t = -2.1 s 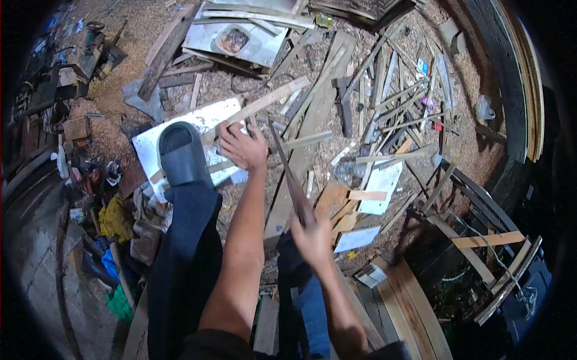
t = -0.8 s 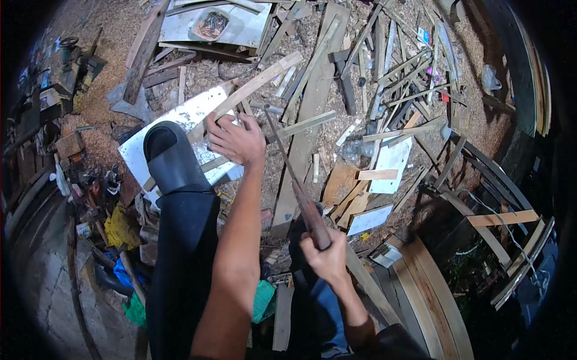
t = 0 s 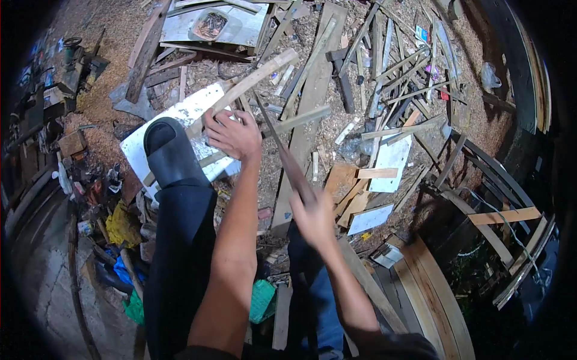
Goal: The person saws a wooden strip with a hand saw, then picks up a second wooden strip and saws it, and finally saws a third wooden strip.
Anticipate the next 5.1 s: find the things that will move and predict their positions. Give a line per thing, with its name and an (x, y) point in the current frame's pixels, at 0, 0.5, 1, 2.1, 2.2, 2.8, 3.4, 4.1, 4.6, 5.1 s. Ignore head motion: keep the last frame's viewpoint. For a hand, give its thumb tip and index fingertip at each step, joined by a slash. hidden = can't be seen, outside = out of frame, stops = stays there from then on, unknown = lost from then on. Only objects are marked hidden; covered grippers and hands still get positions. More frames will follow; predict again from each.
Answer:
hand saw with brown wooden handle: (284, 155) (285, 165) (292, 161) (279, 147) (289, 177) (280, 150) (280, 146) (295, 173) (302, 180) (296, 114)
left hand: (237, 114)/(227, 116) (238, 114)/(229, 116) (239, 111)/(230, 114) (239, 118)/(229, 120) (237, 115)/(226, 116) (239, 127)/(228, 127) (240, 119)/(229, 119) (240, 117)/(231, 119) (216, 182)/(202, 167) (170, 193)/(154, 186)
right hand: (294, 196)/(295, 197) (296, 208)/(297, 210) (302, 200)/(304, 204) (293, 202)/(295, 197) (299, 229)/(301, 232) (286, 189)/(291, 192) (295, 199)/(298, 196) (302, 215)/(301, 217) (298, 219)/(303, 217) (269, 135)/(283, 137)

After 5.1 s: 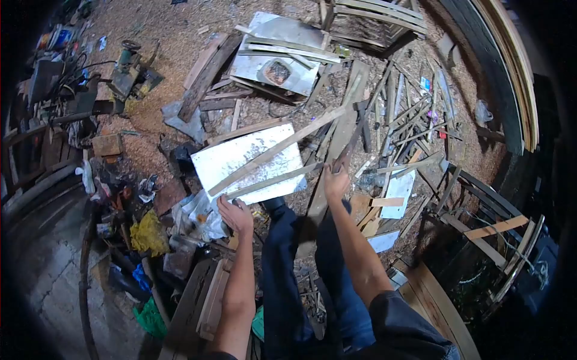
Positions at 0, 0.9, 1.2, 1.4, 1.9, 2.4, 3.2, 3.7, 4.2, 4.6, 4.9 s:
hand saw with brown wooden handle: (344, 151) (339, 149) (364, 133) (381, 98) (357, 54) (347, 88) (325, 171) (330, 178) (331, 178) (339, 176) (338, 173)
grey weathered wooden strip: (273, 181) (278, 183) (286, 162) (296, 115) (290, 62) (289, 56) stops
pale wooden strip: (277, 149) (277, 149) (277, 149) (277, 149) (277, 149) (277, 149) (273, 156) (292, 160) stops
left hand: (237, 201)/(223, 195) (237, 195)/(226, 196) (239, 176)/(228, 171) (247, 124)/(234, 115) (250, 56)/(235, 52) (261, 118)/(255, 108) (281, 156)/(281, 148) (289, 160)/(287, 152) (298, 135)/(285, 128) (294, 138)/(286, 129) (292, 138)/(285, 130)
right hand: (326, 164)/(333, 166) (334, 158)/(338, 162) (354, 142)/(356, 144) (370, 104)/(372, 107) (350, 58)/(354, 65) (346, 102)/(349, 100) (328, 199)/(329, 185) (327, 203)/(328, 198) (329, 200)/(328, 203) (341, 196)/(339, 201) (339, 194)/(340, 198)

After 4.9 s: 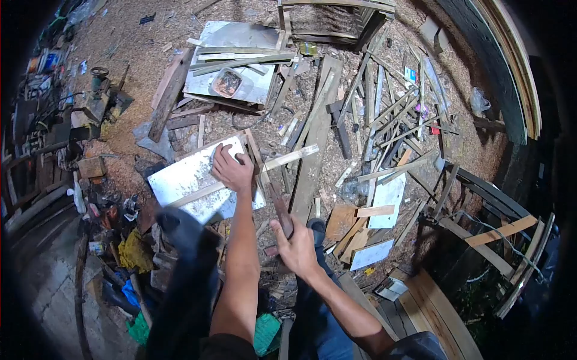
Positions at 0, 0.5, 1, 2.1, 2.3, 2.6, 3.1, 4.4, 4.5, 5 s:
hand saw with brown wooden handle: (275, 195) (260, 181) (250, 173) (248, 180) (245, 178) (246, 176) (262, 199) (271, 204) (270, 201) (264, 186)
pale wooden strip: (243, 176) (259, 173) (259, 173) (255, 175) (258, 176) (257, 178) (258, 177) stops
left hand: (236, 155)/(228, 147) (238, 156)/(228, 147) (237, 158)/(228, 149) (258, 172)/(253, 168) (258, 167)/(253, 166) stops
right hand: (274, 221)/(282, 224) (262, 207)/(270, 220) (248, 194)/(266, 202) (247, 203)/(264, 211) (243, 198)/(261, 204) (246, 197)/(262, 205) (263, 233)/(273, 237) (275, 243)/(276, 235) (276, 240)/(276, 233) (265, 216)/(271, 212)

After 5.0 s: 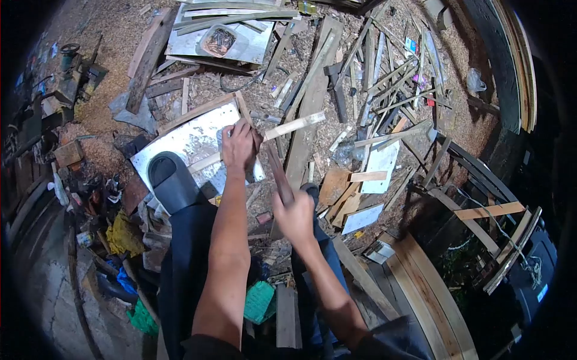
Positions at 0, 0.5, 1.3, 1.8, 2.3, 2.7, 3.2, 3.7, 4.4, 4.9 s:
hand saw with brown wooden handle: (272, 159) (280, 173) (267, 141) (281, 174) (271, 149) (269, 149) (265, 137) (273, 153) (281, 171) (278, 162)
right hand: (276, 194)/(281, 188) (286, 215)/(288, 214) (271, 168)/(274, 173) (292, 221)/(292, 225) (278, 186)/(280, 192) (275, 185)/(279, 192) (268, 169)/(278, 179) (283, 195)/(285, 201) (288, 213)/(290, 211) (287, 203)/(291, 207)

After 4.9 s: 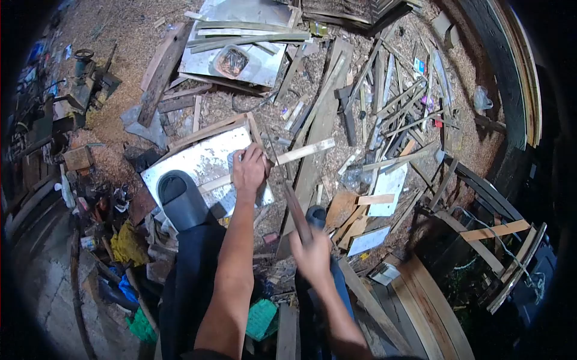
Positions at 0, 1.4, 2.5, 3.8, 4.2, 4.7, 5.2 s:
hand saw with brown wooden handle: (288, 189) (287, 198) (292, 207) (280, 177) (283, 178) (297, 209) (306, 211)
left hand: (263, 157)/(261, 155) (242, 139)/(221, 133) (241, 137)/(223, 132) (246, 133)/(227, 130) (245, 138)/(226, 133) (248, 135)/(229, 131) (249, 130)/(230, 127)
right hand: (294, 230)/(298, 233) (291, 235)/(296, 240) (302, 247)/(305, 243) (282, 211)/(286, 196) (287, 223)/(291, 212) (297, 254)/(299, 242) (311, 245)/(310, 238)

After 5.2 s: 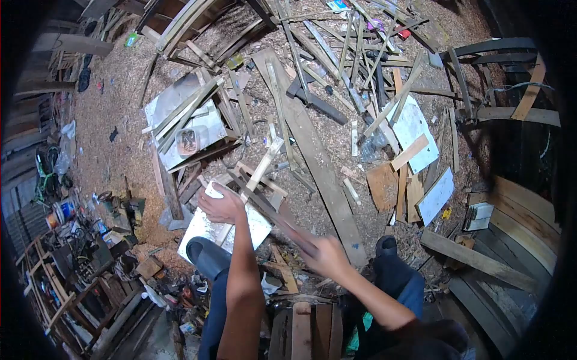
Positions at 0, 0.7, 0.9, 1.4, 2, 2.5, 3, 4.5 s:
hand saw with brown wooden handle: (278, 220) (281, 230) (239, 193) (263, 225) (301, 231) (243, 193) (280, 225) (236, 187)
right hand: (301, 251)/(301, 244) (306, 270)/(303, 248) (255, 229)/(256, 213) (278, 260)/(283, 250) (329, 255)/(332, 250) (267, 225)/(271, 220) (300, 253)/(298, 246) (265, 216)/(269, 211)

